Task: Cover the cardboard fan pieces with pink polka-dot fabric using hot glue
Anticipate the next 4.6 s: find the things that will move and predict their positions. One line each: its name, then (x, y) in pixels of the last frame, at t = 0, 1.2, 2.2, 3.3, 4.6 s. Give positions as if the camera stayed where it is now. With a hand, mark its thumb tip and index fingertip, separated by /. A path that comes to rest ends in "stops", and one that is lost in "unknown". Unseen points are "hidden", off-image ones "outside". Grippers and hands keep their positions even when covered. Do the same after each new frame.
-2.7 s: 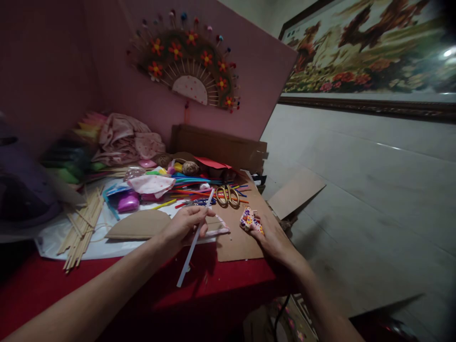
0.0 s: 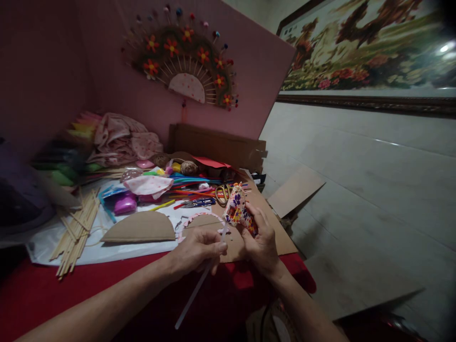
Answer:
translucent glue stick: (201, 280) (312, 247) (305, 262) (305, 261) (287, 221)
floral hot glue gun: (238, 207) (244, 204) (240, 209) (240, 210) (224, 226)
cardboard semicircle with pink fabric edging: (204, 223) (204, 226) (207, 225) (208, 224) (199, 240)
left hand: (232, 243)/(226, 255) (186, 215)/(188, 207) (197, 223)/(203, 219) (197, 221)/(198, 222) (200, 222)/(196, 215)
right hand: (243, 222)/(244, 202) (235, 213)/(240, 221) (229, 219)/(231, 236) (229, 220)/(229, 235) (219, 239)/(221, 249)

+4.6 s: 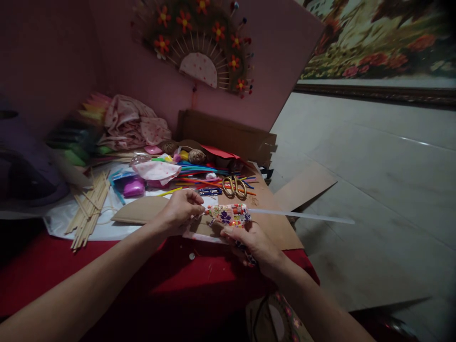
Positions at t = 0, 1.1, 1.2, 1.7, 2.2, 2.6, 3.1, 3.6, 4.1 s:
translucent glue stick: (299, 216) (292, 201) (292, 202) (293, 200) (295, 198) (306, 209) (308, 218) (307, 221) (298, 212)
cardboard semicircle with pink fabric edging: (206, 227) (205, 230) (205, 230) (205, 230) (208, 230) (211, 233) (212, 236) stops
left hand: (206, 210)/(202, 203) (204, 210)/(205, 203) (204, 211)/(205, 203) (205, 211)/(205, 203) (207, 213)/(204, 203) (207, 218)/(207, 208) (204, 222)/(206, 223) (201, 226)/(202, 227) (197, 224)/(200, 228)
right hand: (225, 228)/(226, 238) (219, 230)/(228, 242) (218, 229)/(228, 242) (220, 227)/(230, 242) (221, 225)/(230, 238) (226, 231)/(234, 246) (230, 231)/(234, 246) (229, 232)/(232, 245) (226, 234)/(230, 247)

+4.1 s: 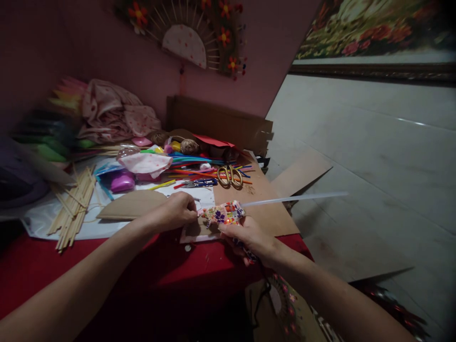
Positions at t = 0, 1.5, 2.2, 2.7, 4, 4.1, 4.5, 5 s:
translucent glue stick: (294, 199) (293, 196) (299, 197) (302, 197) (296, 194) (296, 194) (303, 197) (300, 198)
left hand: (191, 216)/(194, 220) (196, 214)/(195, 216) (198, 214)/(196, 216) (198, 213)/(196, 217) (198, 210)/(196, 213) stops

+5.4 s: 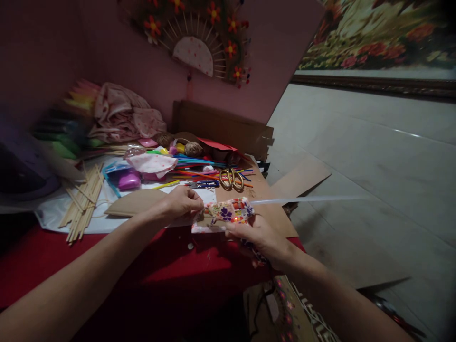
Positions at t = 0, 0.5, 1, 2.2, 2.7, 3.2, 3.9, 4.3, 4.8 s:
translucent glue stick: (305, 199) (270, 229) (242, 252) (241, 257) stops
floral hot glue gun: (233, 211) (245, 206) (254, 203) hidden hidden hidden hidden hidden hidden
cardboard semicircle with pink fabric edging: (212, 221) (215, 217) (216, 217) (219, 214) (219, 214) (217, 213) (224, 210) stops
left hand: (203, 209)/(200, 211) (201, 207)/(199, 210) (202, 207)/(200, 208) (215, 196)/(206, 207) (214, 187)/(201, 208) (213, 184)/(209, 203) (212, 188)/(212, 204) (211, 189)/(214, 197) (214, 193)/(213, 201)

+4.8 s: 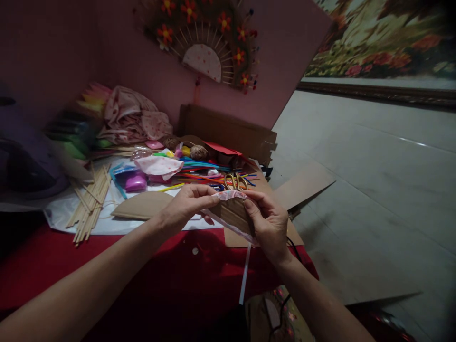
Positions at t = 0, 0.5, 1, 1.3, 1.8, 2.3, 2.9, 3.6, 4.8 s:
translucent glue stick: (247, 265) (247, 265) (247, 265) (247, 265) (247, 265) (247, 265) (247, 265) (243, 257) (378, 278)
floral hot glue gun: hidden (279, 226) (279, 226) (279, 226) (279, 226) (279, 226) (279, 226) (263, 210) (263, 213)
cardboard semicircle with pink fabric edging: (232, 213) (230, 212) (222, 216) (222, 215) (224, 203) (245, 179) (231, 185) (212, 200) (221, 229)
left hand: (222, 198)/(220, 205) (224, 204)/(228, 199) (218, 187)/(218, 196) (210, 178)/(213, 193) (213, 182)/(219, 194) (229, 207)/(234, 195) (221, 191)/(215, 196) (213, 183)/(209, 186) (227, 209)/(227, 211)
right hand: (246, 200)/(242, 195) (243, 197)/(239, 192) (235, 204)/(237, 200) (235, 204)/(237, 202) (238, 197)/(241, 194) (254, 184)/(259, 183) (232, 205)/(235, 202) (267, 218)/(263, 205) (253, 223)/(252, 230)

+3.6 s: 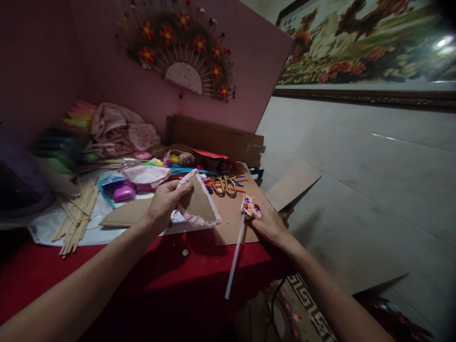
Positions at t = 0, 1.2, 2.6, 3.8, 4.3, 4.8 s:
translucent glue stick: (235, 256) (343, 255) (343, 242) stops
floral hot glue gun: (250, 208) (243, 208) stops
cardboard semicircle with pink fabric edging: (197, 201) (208, 228) (204, 231) stops
left hand: (197, 186)/(195, 190) (211, 209)/(213, 211) stops
right hand: (255, 216)/(251, 205) (236, 219)/(236, 226) (235, 216)/(239, 226) (235, 216)/(242, 233) (234, 217)/(242, 234) (234, 218)/(242, 237)

